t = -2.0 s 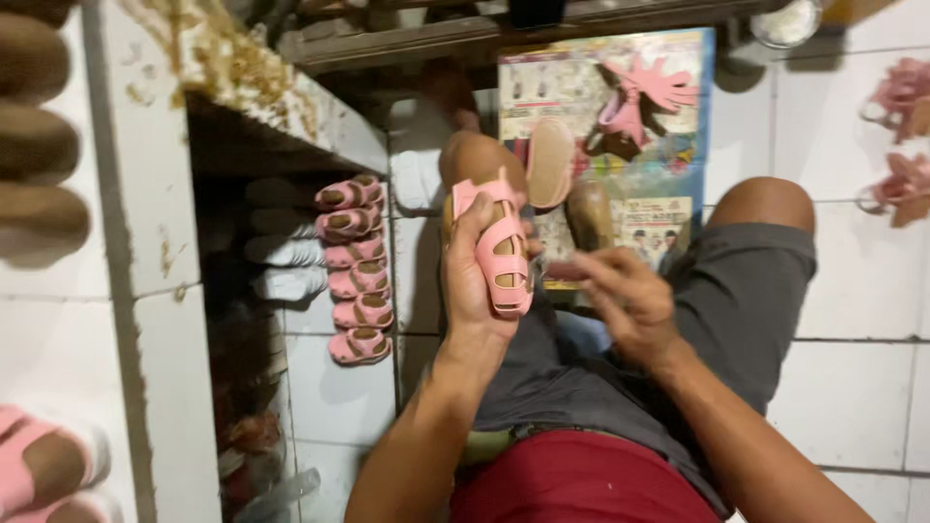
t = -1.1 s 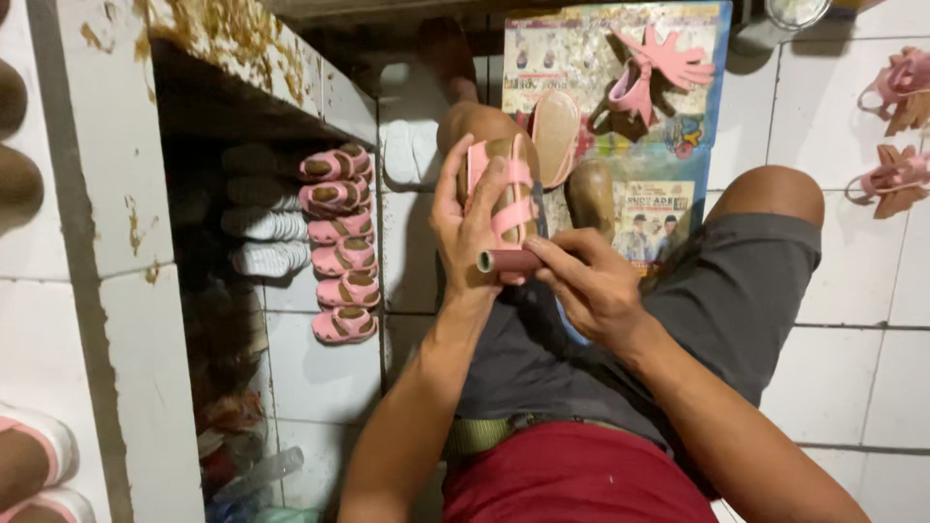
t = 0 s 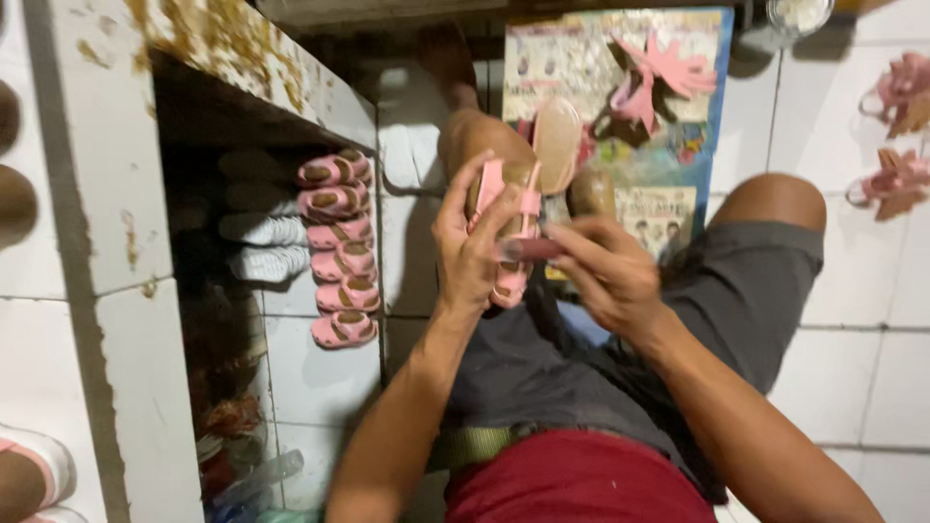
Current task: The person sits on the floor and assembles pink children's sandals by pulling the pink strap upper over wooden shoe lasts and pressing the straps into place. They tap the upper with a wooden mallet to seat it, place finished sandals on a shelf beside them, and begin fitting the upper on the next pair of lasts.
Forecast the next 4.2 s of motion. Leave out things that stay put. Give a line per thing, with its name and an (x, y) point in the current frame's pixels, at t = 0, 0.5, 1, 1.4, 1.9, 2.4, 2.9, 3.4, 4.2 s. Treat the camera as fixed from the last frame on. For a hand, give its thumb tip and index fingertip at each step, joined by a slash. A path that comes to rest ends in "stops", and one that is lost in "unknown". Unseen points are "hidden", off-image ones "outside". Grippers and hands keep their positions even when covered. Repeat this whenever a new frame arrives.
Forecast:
pink sandal on a wooden last: (509, 230) (503, 238) (504, 240) (503, 245) (552, 268) (371, 222) (322, 233) (340, 235) (340, 235)
stick mallet with dark red head: (545, 250) (564, 217) (591, 202) (587, 222) (617, 237) (562, 205) (627, 141) (637, 106) (777, 136)
wooden shoe last: (591, 198) (591, 198) (591, 198) (591, 198) (591, 198) (591, 198) (591, 198) (591, 198) (611, 198)
pink-edged insole: (557, 142) (557, 142) (557, 142) (557, 142) (557, 142) (557, 142) (557, 142) (557, 142) (535, 148)
left hand: (507, 198)/(495, 162) (506, 199)/(494, 162) (511, 205)/(496, 167) (511, 206)/(497, 166) (501, 208)/(510, 169) (330, 219)/(331, 208) (279, 190)/(265, 210) (538, 85)/(515, 38) (537, 91)/(554, 78)
right hand: (563, 250)/(555, 218) (565, 224)/(560, 192) (579, 213)/(574, 180) (580, 219)/(579, 184) (585, 256)/(579, 251) (581, 204)/(580, 163) (643, 139)/(638, 139) (590, 151)/(626, 95) (612, 190)/(643, 152)

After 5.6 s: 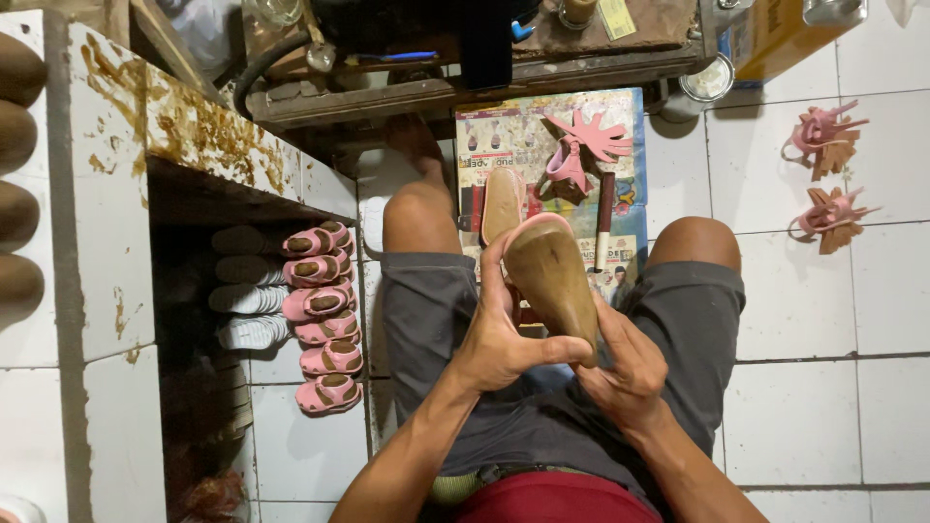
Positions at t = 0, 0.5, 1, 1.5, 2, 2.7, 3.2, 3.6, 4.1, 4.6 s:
wooden shoe last: (552, 286) (468, 241) (476, 238) (573, 290) (514, 249) (506, 268) (518, 288) (530, 316) (532, 384) (522, 474)
pink-edged insole: (532, 224) (495, 234) (501, 230) (551, 222) hidden hidden hidden hidden hidden hidden
pink strap upper: (584, 147) (584, 147) (595, 216) (595, 245) (596, 272) (587, 249) (547, 256) (548, 272) (551, 347) (544, 426)
left hand: (578, 353)/(525, 230) (481, 274)/(443, 193) (479, 266)/(443, 190) (606, 370)/(545, 225) (533, 279)/(488, 198) (536, 295)/(486, 223) (552, 321)/(567, 282) (580, 347)/(581, 256) (560, 420)/(542, 314) (555, 521)/(572, 431)
right hand: (572, 339)/(596, 291) (538, 221)/(549, 165) (544, 253)/(572, 249) (586, 338)/(628, 300) (602, 310)/(620, 286) (631, 315)/(636, 304) (574, 335)/(597, 332) (586, 354)/(654, 307) (575, 358)/(580, 352) (561, 441)/(568, 431)

